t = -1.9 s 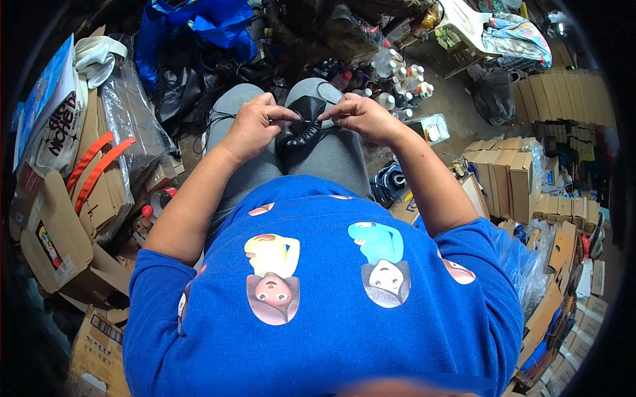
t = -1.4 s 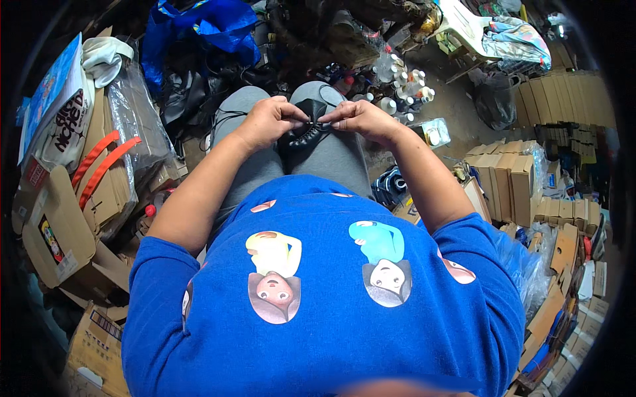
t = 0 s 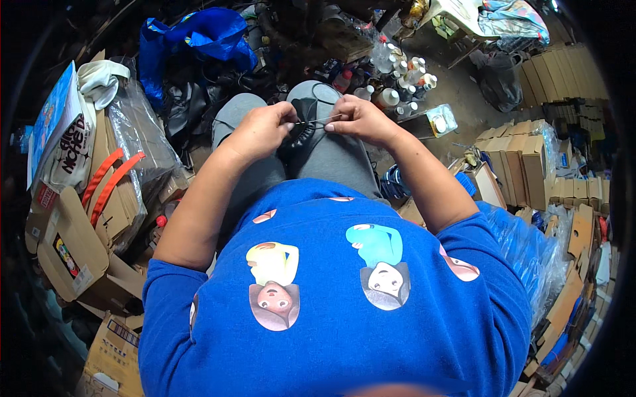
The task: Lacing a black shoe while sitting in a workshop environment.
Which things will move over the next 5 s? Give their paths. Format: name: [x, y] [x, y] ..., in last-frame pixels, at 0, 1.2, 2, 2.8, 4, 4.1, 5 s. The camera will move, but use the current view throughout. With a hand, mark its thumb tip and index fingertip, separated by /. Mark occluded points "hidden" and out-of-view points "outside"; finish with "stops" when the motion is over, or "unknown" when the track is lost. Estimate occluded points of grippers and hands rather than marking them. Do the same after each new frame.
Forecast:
black shoe: [302, 125] [287, 126] [297, 130] [295, 124] [295, 124] [295, 124] [301, 126]
black shoelace: [310, 122] [288, 123] [275, 125] [293, 120] [300, 121] [303, 120] [311, 123]
left hand: [290, 127]/[293, 121] [233, 135]/[235, 131] [202, 154]/[201, 151] [104, 134]/[108, 125] [223, 118]/[223, 98] [271, 120]/[278, 96] [300, 126]/[312, 117]
right hand: [329, 131]/[327, 121] [380, 109]/[379, 108] [312, 111]/[318, 105] [415, 120]/[412, 114] [384, 103]/[378, 96] [357, 102]/[350, 95] [330, 129]/[321, 123]

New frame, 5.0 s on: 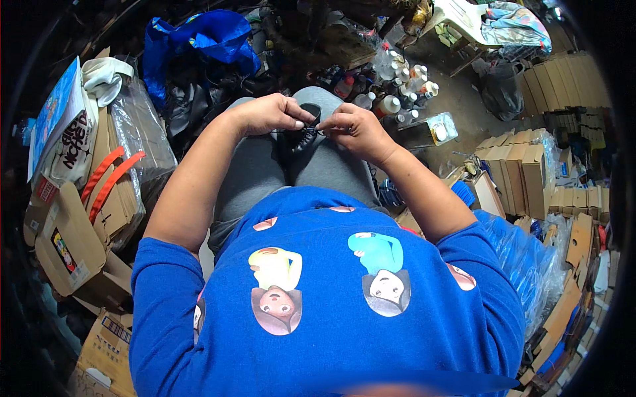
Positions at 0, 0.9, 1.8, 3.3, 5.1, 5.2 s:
left hand: [301, 131]/[312, 122] [247, 143]/[249, 127] [182, 133]/[176, 115] [307, 124]/[312, 110] [309, 127]/[320, 118] [302, 125]/[312, 110]
right hand: [330, 135]/[321, 129] [324, 131]/[327, 125] [399, 131]/[396, 116] [335, 134]/[326, 129] [330, 136]/[322, 128] [324, 136]/[319, 130]

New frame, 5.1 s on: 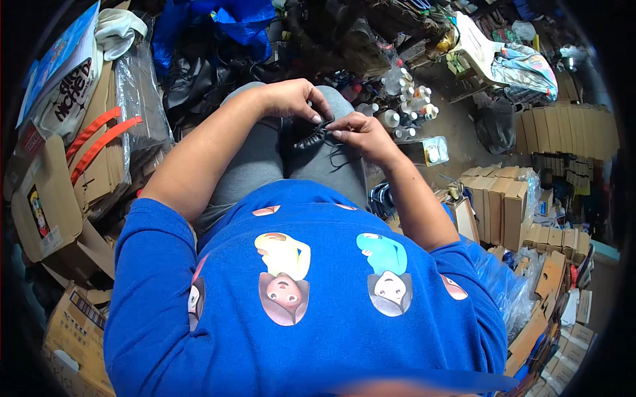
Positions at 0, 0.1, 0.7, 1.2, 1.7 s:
black shoelace: [322, 131] [320, 132] [301, 130] [313, 128] [315, 130]
left hand: [316, 125]/[329, 119] [310, 122]/[322, 109] [262, 134]/[281, 123] [281, 131]/[302, 124] [292, 129]/[308, 124]
right hand: [335, 138]/[329, 129] [329, 137]/[326, 130] [332, 152]/[320, 135] [340, 134]/[326, 126] [340, 138]/[327, 129]

